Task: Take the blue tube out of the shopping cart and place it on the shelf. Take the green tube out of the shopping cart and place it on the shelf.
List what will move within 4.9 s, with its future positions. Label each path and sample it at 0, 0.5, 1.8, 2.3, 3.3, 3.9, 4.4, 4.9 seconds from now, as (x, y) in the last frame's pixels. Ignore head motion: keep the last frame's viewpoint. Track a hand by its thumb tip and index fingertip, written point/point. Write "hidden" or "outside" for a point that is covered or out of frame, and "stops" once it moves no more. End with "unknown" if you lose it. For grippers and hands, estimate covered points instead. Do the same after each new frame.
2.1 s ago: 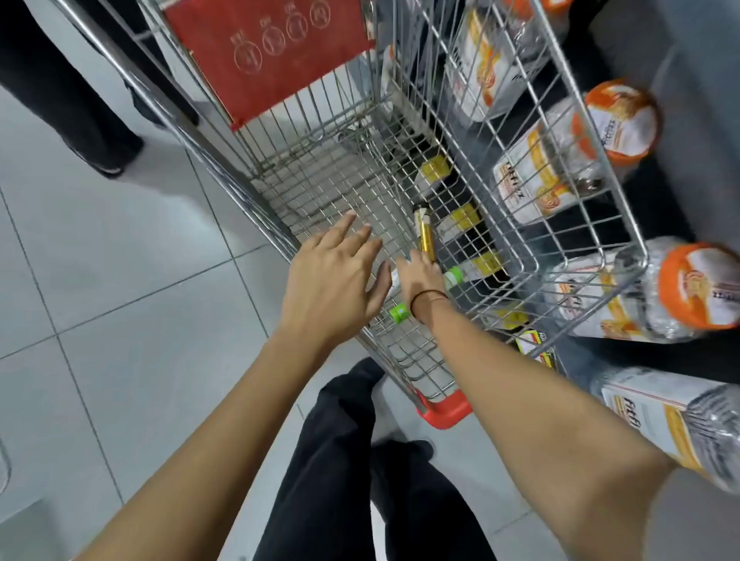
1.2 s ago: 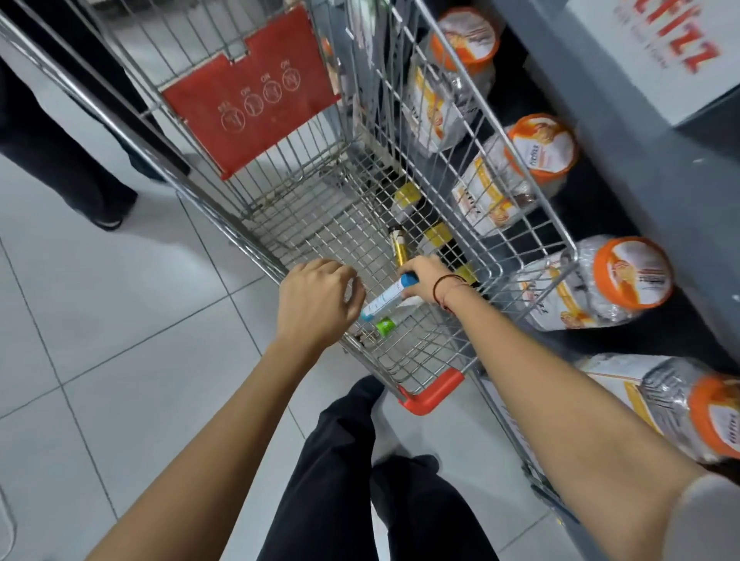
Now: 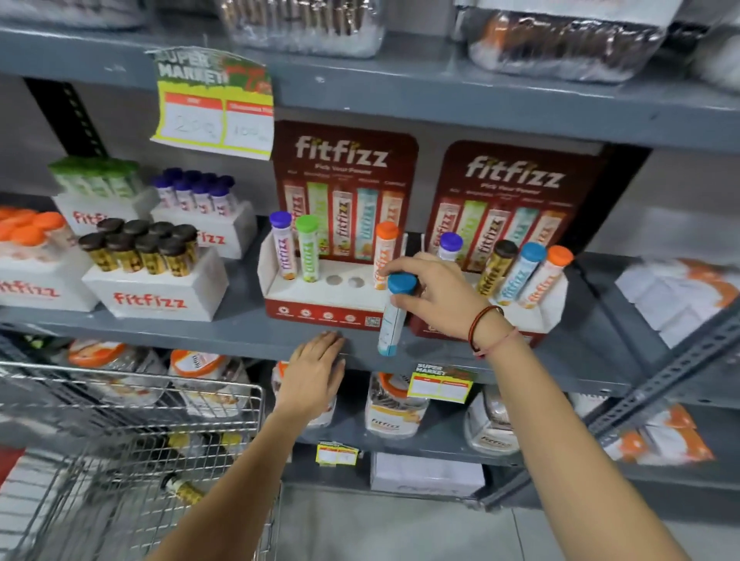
blue-capped tube: (394, 315) (392, 284) (362, 248) (362, 246) (360, 254) stops
left hand: (340, 359)/(338, 339) (337, 366)/(338, 338) (336, 365)/(339, 335) (337, 364)/(339, 334) (231, 377)/(227, 358) outside outside outside
right hand: (391, 296)/(381, 270) (379, 249)/(399, 246) (355, 220)/(371, 217) (351, 214)/(366, 211) (261, 292)/(274, 295) (207, 510)/(211, 500) (221, 499)/(231, 485) (213, 490)/(231, 476)

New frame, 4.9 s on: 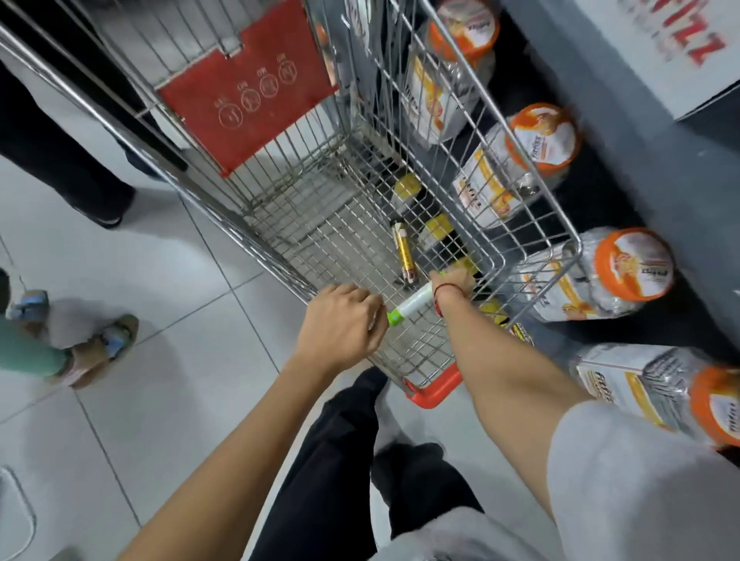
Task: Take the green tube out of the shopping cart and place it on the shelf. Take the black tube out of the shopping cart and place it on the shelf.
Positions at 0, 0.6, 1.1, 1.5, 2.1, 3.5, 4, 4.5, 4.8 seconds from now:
green-capped tube: (416, 301) (490, 273) outside outside outside outside outside outside outside
left hand: (382, 306)/(367, 318) (403, 296)/(397, 293) outside outside outside outside outside (598, 264)/(610, 239) (424, 259)/(427, 239)
right hand: (429, 274)/(445, 276) (506, 281)/(511, 248) outside outside unknown

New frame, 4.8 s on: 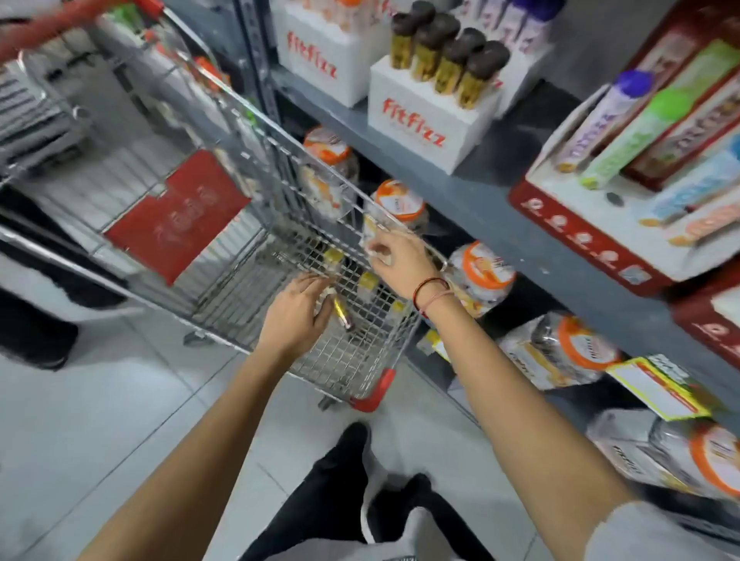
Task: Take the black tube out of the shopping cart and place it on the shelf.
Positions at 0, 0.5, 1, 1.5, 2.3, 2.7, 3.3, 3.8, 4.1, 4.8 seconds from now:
black-capped gold tube: (340, 309) (340, 309) (333, 307) (346, 290) (707, 237) outside (739, 173) (739, 161) (719, 148) (704, 154)
left hand: (330, 295)/(330, 282) (307, 329)/(305, 321) (309, 326)/(307, 329) (310, 329)/(307, 324) (535, 262)/(540, 235) (539, 282)/(559, 244) stops
right hand: (376, 258)/(370, 252) (336, 300)/(338, 296) (326, 297)/(322, 286) (345, 284)/(347, 268) (670, 182)/(699, 175) outside/(739, 160) (733, 161)/(726, 138) (719, 130)/(739, 102) (718, 122)/(734, 82) (689, 148)/(702, 106)

